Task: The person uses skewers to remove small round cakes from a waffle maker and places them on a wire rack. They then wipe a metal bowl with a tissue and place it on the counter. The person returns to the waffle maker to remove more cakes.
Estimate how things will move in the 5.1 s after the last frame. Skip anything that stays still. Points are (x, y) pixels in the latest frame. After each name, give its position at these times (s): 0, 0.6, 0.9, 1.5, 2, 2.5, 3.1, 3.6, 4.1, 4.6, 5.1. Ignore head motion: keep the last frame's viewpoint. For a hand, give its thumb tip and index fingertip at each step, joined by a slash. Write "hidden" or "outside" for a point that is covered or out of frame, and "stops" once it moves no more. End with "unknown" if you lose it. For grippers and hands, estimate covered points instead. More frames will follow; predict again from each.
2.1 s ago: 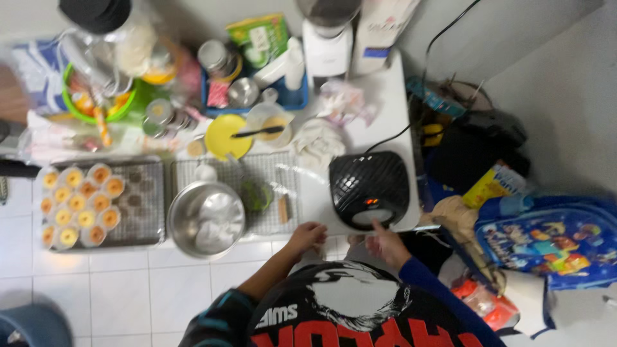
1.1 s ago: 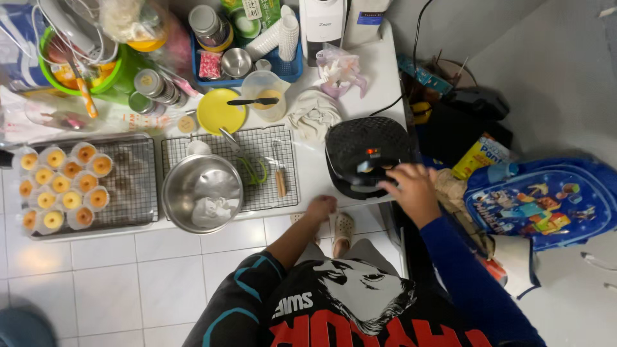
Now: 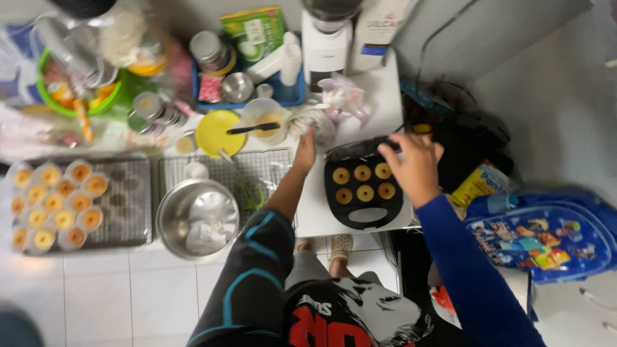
black mini donut maker: (364, 181) (362, 167) stops
wooden-handled metal skewer: (272, 192) (272, 192) (269, 185) (274, 186) (293, 187) (316, 189) (387, 179) (385, 184) (380, 186) (380, 186) (390, 182)
wooden-handled metal skewer: hidden hidden hidden hidden hidden (309, 189) (327, 197) (334, 202) (340, 198) (341, 199) (347, 195)
left hand: (309, 127)/(310, 126) (266, 245)/(273, 232) (225, 249)/(229, 238) (232, 237)/(239, 228) (253, 208)/(260, 202) (315, 206)/(318, 205) (325, 207)/(322, 208) (335, 201)/(330, 204) (340, 199)/(338, 202) (341, 200)/(338, 204) (345, 199)/(343, 199)
right hand: (381, 149)/(391, 139) (288, 187)/(289, 181) (256, 197)/(269, 190) (268, 200)/(276, 201) (246, 118)/(251, 119) (322, 213)/(321, 214) (396, 191)/(399, 188) (396, 193)/(399, 192) (389, 196)/(391, 194) (392, 196)/(396, 194) (398, 192)/(402, 191)

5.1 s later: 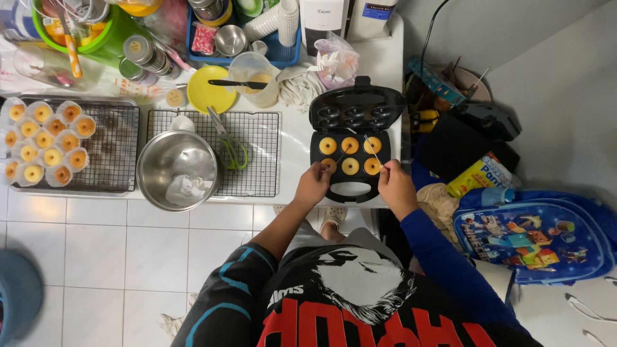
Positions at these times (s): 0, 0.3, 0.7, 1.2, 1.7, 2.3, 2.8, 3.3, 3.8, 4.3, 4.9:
wooden-handled metal skewer: (377, 158) (370, 161) (362, 164) (347, 156) (342, 158) (340, 159) (351, 160) (343, 165) (352, 182) (337, 187) (349, 184)
wooden-handled metal skewer: (331, 166) (325, 169) (315, 164) (304, 162) (304, 166) (301, 170) (306, 166) (310, 167) (306, 182) (305, 186) (309, 186)
left hand: (328, 170)/(326, 170) (326, 170)/(323, 169) (312, 169)/(310, 169) (300, 170)/(298, 171) (301, 172)/(299, 174) (297, 176)/(295, 178) (301, 172)/(300, 174) (303, 174)/(302, 176) (298, 189)/(296, 192) (299, 194)/(297, 195) (301, 197)/(300, 198)
right hand: (381, 168)/(386, 167) (377, 172)/(380, 170) (370, 172)/(372, 169) (355, 163)/(358, 162) (347, 170)/(349, 169) (346, 173)/(349, 171) (353, 170)/(356, 170) (349, 177)/(352, 176) (358, 191)/(361, 190) (345, 201)/(348, 199) (353, 195)/(357, 194)

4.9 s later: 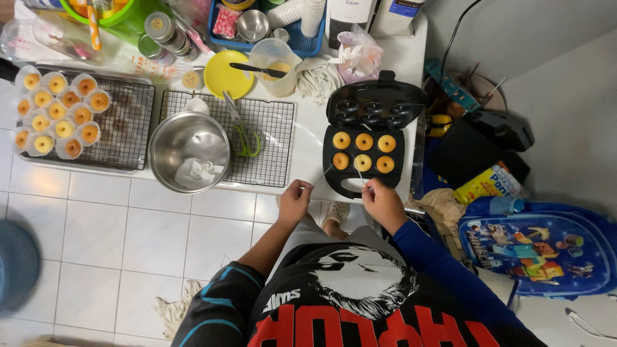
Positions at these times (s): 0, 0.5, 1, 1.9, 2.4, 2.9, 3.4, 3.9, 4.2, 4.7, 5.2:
wooden-handled metal skewer: (361, 177) (356, 180) (380, 177) (373, 179) (369, 181) (384, 181) (377, 178) (396, 168) stops
wooden-handled metal skewer: (319, 177) (323, 177) (337, 174) (335, 177) (336, 175) (342, 179) (347, 174) (349, 168) (354, 159) stops
left hand: (311, 187)/(309, 189) (316, 184)/(314, 186) (332, 179)/(329, 180) (329, 182)/(326, 184) (329, 181)/(327, 182) (334, 186)/(331, 186) (339, 179)/(337, 178) (347, 169)/(344, 170) (355, 161)/(350, 158) stops
right hand: (364, 189)/(368, 188) (360, 192)/(364, 192) (382, 192)/(386, 191) (374, 195)/(378, 195) (373, 195)/(375, 196) (384, 194)/(387, 192) (380, 193)/(382, 191) (396, 179)/(398, 176) (399, 174)/(402, 172) (398, 177)/(400, 173) (397, 179)/(399, 176)

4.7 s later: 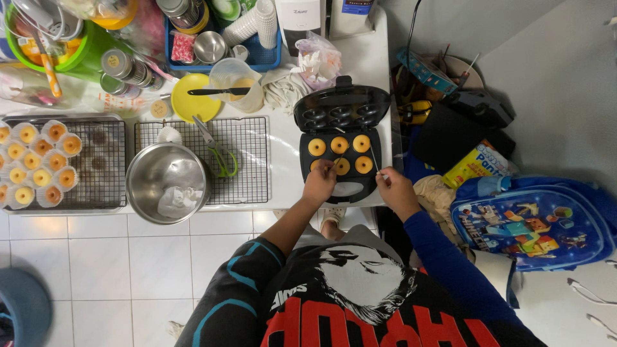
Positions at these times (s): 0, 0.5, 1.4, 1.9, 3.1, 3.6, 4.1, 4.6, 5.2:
black mini donut maker: (340, 141) (340, 141) (340, 141) (340, 141) (340, 141) (340, 141) (336, 146) (342, 157) (342, 157)
wooden-handled metal skewer: (376, 163) (373, 164) (377, 171) (379, 180) (377, 184) (378, 169) (348, 82) hidden hidden
wooden-handled metal skewer: (334, 165) (335, 166) (341, 167) (343, 175) (347, 180) (326, 176) (294, 164) (281, 165) (284, 163)
left hand: (334, 169)/(332, 166) (334, 168)/(331, 166) (338, 174)/(337, 170) (337, 182)/(336, 179) (343, 186)/(341, 184) (321, 184)/(322, 182) (290, 175)/(291, 172) (278, 177)/(278, 174) (282, 175)/(282, 174)
right hand: (376, 176)/(379, 172) (375, 179)/(378, 176) (380, 186)/(383, 182) (382, 197)/(384, 195) (379, 197)/(380, 194) (382, 186)/(384, 183) (344, 89)/(350, 69) (350, 196)/(351, 189) (339, 203)/(343, 184)

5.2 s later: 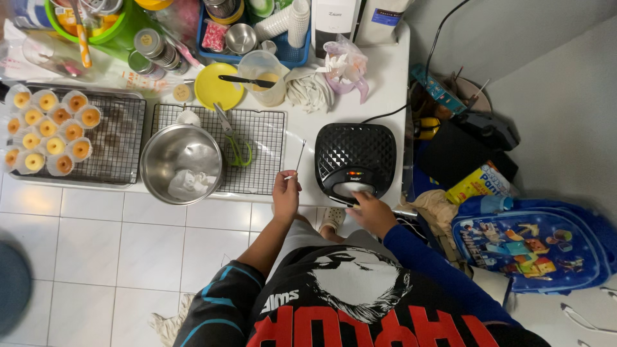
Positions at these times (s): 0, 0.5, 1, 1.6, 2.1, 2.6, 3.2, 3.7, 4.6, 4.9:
black mini donut maker: (355, 163) (354, 162) (335, 157) stops
wooden-handled metal skewer: hidden hidden (306, 189) hidden hidden hidden hidden hidden (226, 171) (206, 156)
wooden-handled metal skewer: (298, 164) (298, 165) (287, 182) (259, 189) (235, 196) (240, 194) (234, 191) (233, 192) (211, 176) (193, 161)
left hand: (295, 175)/(295, 174) (296, 177)/(296, 175) (288, 193)/(291, 193) (208, 181)/(203, 190) (237, 204)/(246, 192) (243, 204)/(248, 198) (240, 202)/(247, 196) (237, 202)/(245, 196) (229, 190)/(236, 194) (186, 167)/(203, 172)
right hand: (349, 209)/(354, 190) (353, 205)/(354, 198) (312, 196)/(310, 193) (276, 179)/(278, 179) (282, 186)/(277, 184) (281, 187)/(273, 185) (272, 185)/(270, 178) (271, 184)/(268, 177) (261, 83)/(261, 80) (338, 51)/(339, 52)

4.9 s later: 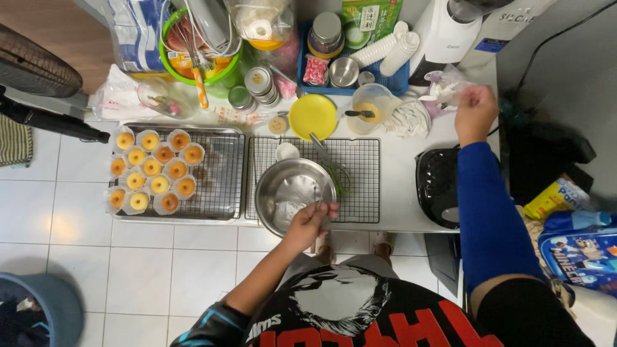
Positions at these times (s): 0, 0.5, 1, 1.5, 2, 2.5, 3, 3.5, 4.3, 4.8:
wooden-handled metal skewer: (354, 195) (334, 175) (339, 197) (386, 171) (376, 190) stops
wooden-handled metal skewer: (343, 201) (325, 180) (335, 197) (384, 172) (367, 185) stops
steel mixing bowl: (295, 197) (295, 197) (295, 197) (292, 193) (303, 189) (313, 214) (312, 225) (231, 198) (261, 204) (241, 169)
white tissue: (288, 214) (288, 214) (288, 214) (288, 214) (298, 208) (280, 249) (265, 251) (217, 213) (234, 174) (191, 215)
left hand: (325, 206)/(337, 209) (333, 194)/(344, 198) (346, 206)/(354, 193) (257, 216)/(242, 218) (268, 217)/(272, 220) (247, 225)/(260, 207) (242, 246)/(251, 205) (154, 222)/(152, 185) (183, 215)/(188, 169) (160, 206)/(142, 155)
right hand: (466, 91)/(468, 92) (459, 109)/(458, 104) (338, 233)/(332, 225) (382, 180)/(390, 174) (275, 223)/(275, 217) (274, 251)/(257, 232) (262, 257)/(254, 248) (217, 229)/(210, 220) (239, 186)/(233, 175) (185, 234)/(179, 224)

